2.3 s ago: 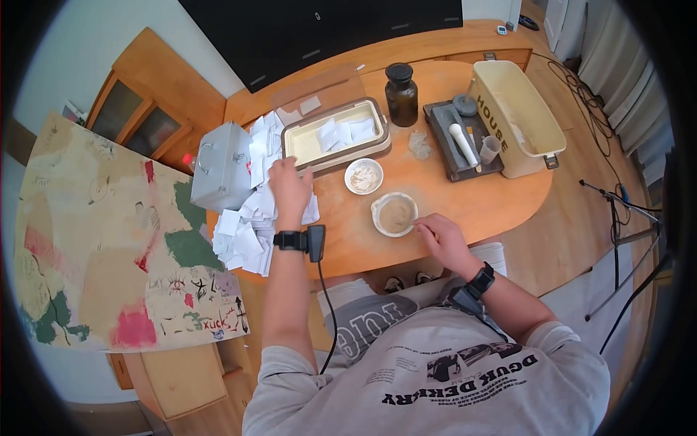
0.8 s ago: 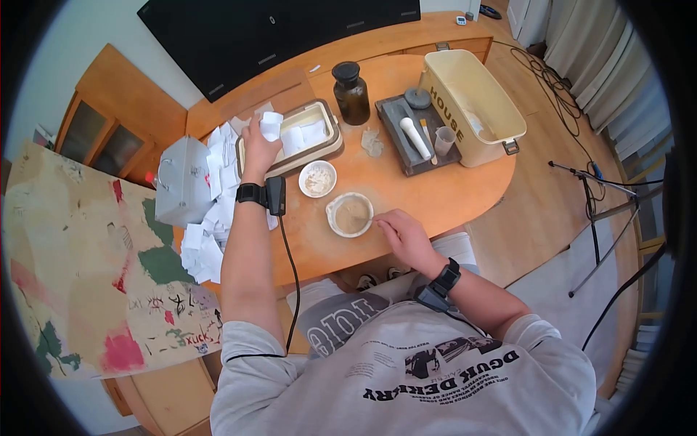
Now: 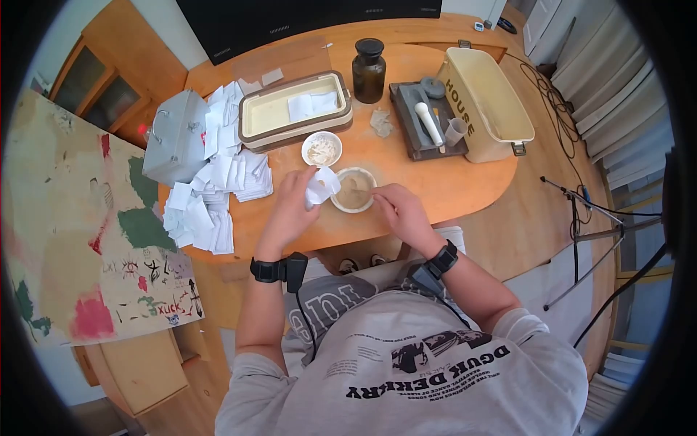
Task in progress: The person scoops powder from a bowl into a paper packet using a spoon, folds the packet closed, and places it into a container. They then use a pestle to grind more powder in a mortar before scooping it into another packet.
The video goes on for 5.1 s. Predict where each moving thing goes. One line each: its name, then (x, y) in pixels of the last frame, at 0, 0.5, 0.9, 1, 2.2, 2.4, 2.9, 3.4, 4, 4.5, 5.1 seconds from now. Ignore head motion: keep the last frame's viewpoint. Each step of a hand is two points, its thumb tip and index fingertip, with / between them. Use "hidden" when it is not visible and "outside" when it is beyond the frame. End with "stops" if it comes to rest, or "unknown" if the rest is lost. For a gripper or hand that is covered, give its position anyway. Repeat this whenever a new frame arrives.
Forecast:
white paper packet: (321, 186) (341, 187) (346, 190) (347, 190) (349, 187) (350, 187) (333, 180) (240, 156) (234, 158) hidden hidden
small metal spoon: (364, 193) (371, 191) (375, 191) (376, 191) (385, 195) (369, 203) (367, 185) (366, 188) (369, 191) (375, 190) (378, 192)
left hand: (315, 204)/(313, 167) (324, 203)/(337, 172) (328, 202)/(341, 176) (327, 202)/(342, 175) (328, 195)/(344, 171) (327, 195)/(346, 170) (314, 196)/(327, 165) (245, 172)/(230, 155) (244, 171)/(232, 167) (313, 110)/(290, 103) (301, 115)/(283, 98)
right hand: (377, 201)/(371, 194) (389, 199)/(385, 194) (391, 198)/(387, 192) (392, 197)/(387, 191) (396, 198)/(392, 193) (380, 205)/(375, 201) (382, 195)/(376, 188) (387, 196)/(381, 190) (388, 199)/(381, 193) (394, 200)/(388, 194) (395, 202)/(388, 196)

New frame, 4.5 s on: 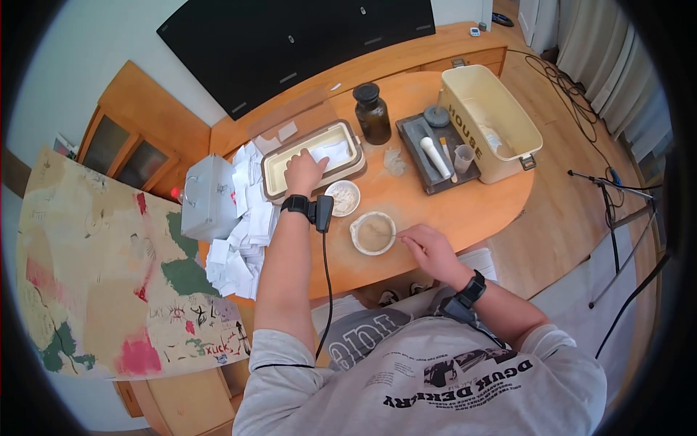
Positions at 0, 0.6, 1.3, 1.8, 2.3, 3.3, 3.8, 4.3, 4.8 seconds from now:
white paper packet: (320, 156) (310, 151) (325, 196) (354, 233) (359, 232) (361, 228) (361, 230) (363, 231) (370, 229)
left hand: (327, 162)/(305, 158) (318, 167)/(299, 152) (327, 214)/(316, 189) (344, 246)/(348, 224) (346, 245)/(354, 224) (347, 241)/(355, 222) (347, 242)/(354, 224) (349, 242)/(356, 223) (358, 239)/(366, 218)

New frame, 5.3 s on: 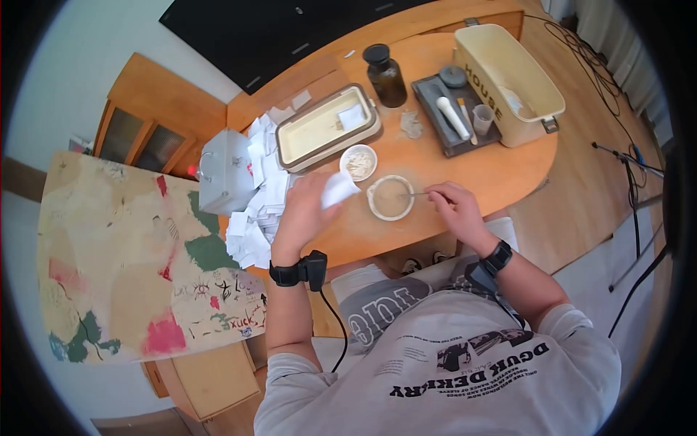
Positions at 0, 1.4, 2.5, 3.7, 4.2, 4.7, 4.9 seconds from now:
white paper packet: (352, 117) (352, 108) (353, 168) (374, 194) stops
left hand: (332, 208)/(328, 180) (360, 122)/(344, 106) (345, 182)/(342, 155) (360, 205)/(373, 186) stops

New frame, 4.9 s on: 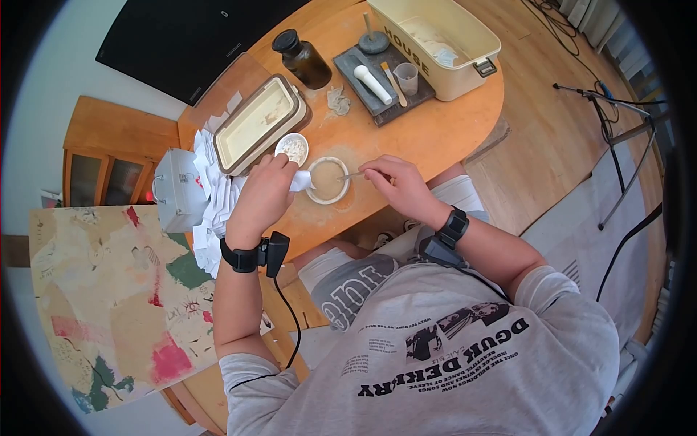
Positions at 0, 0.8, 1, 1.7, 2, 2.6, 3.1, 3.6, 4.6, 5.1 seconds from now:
left hand: (287, 194)/(294, 175) (291, 192)/(297, 174) (292, 193)/(298, 175) (293, 187)/(298, 172) (293, 187)/(299, 174) (295, 187)/(303, 171) (293, 188)/(305, 165) stops

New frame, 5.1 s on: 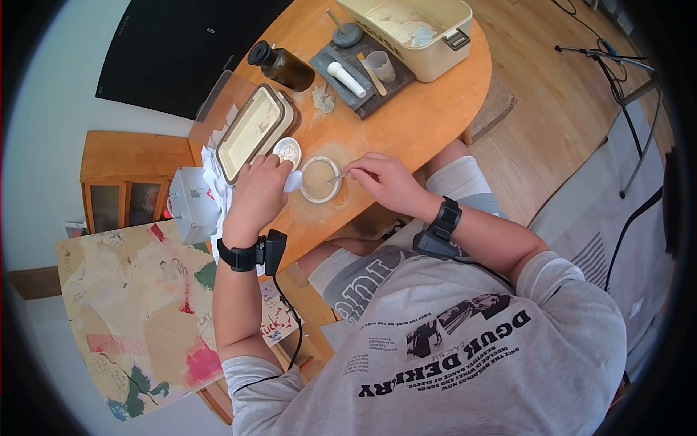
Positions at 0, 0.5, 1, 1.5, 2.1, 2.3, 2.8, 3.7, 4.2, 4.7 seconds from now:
white paper packet: (293, 181) (292, 180) (290, 179) (263, 189) (271, 214) stops
small metal spoon: (337, 178) (336, 178) (336, 179) (335, 177) (322, 167) (295, 158) (278, 159) stops
white pestle: (346, 80) (346, 80) (346, 80) (346, 80) (346, 80) (346, 80) (346, 80) (335, 67) (317, 137) (318, 165)
left hand: (278, 193)/(288, 169) (278, 189)/(289, 171) (276, 189)/(287, 166) (272, 204)/(253, 184) (267, 222)/(268, 205) (262, 226)/(266, 206) (256, 227)/(266, 208) stops
right hand: (355, 172)/(349, 170) (355, 172)/(349, 170) (355, 173)/(350, 170) (356, 170)/(351, 169) (352, 142)/(346, 145) (319, 130)/(316, 135) (298, 134)/(301, 136) (337, 74)/(336, 62) (309, 132)/(313, 128) (308, 168)/(315, 162)

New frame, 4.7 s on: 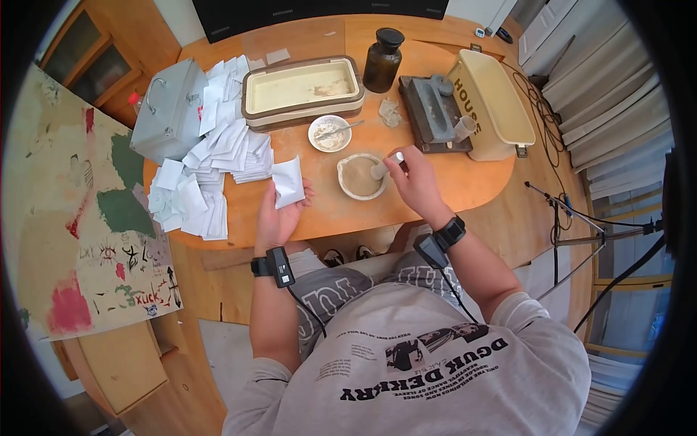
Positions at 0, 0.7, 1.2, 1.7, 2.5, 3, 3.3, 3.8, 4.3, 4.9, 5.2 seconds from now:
white paper packet: (288, 182) (288, 185) (288, 186) (286, 189) (287, 188) (288, 188) (288, 189) (290, 190) (288, 193) (292, 193) (296, 194)
white pestle: (388, 165) (382, 167) (379, 165) (380, 148) (369, 153) (361, 148) (357, 152) (364, 148) (345, 154) (360, 156) (349, 172)
right hand: (388, 162)/(394, 161) (380, 166)/(386, 164) (376, 166)/(384, 161) (376, 147)/(386, 145) (365, 151)/(375, 148) (357, 143)/(368, 139) (352, 148)/(363, 144) (357, 145)/(368, 143) (339, 151)/(349, 145) (354, 159)/(362, 153) (348, 176)/(351, 166)

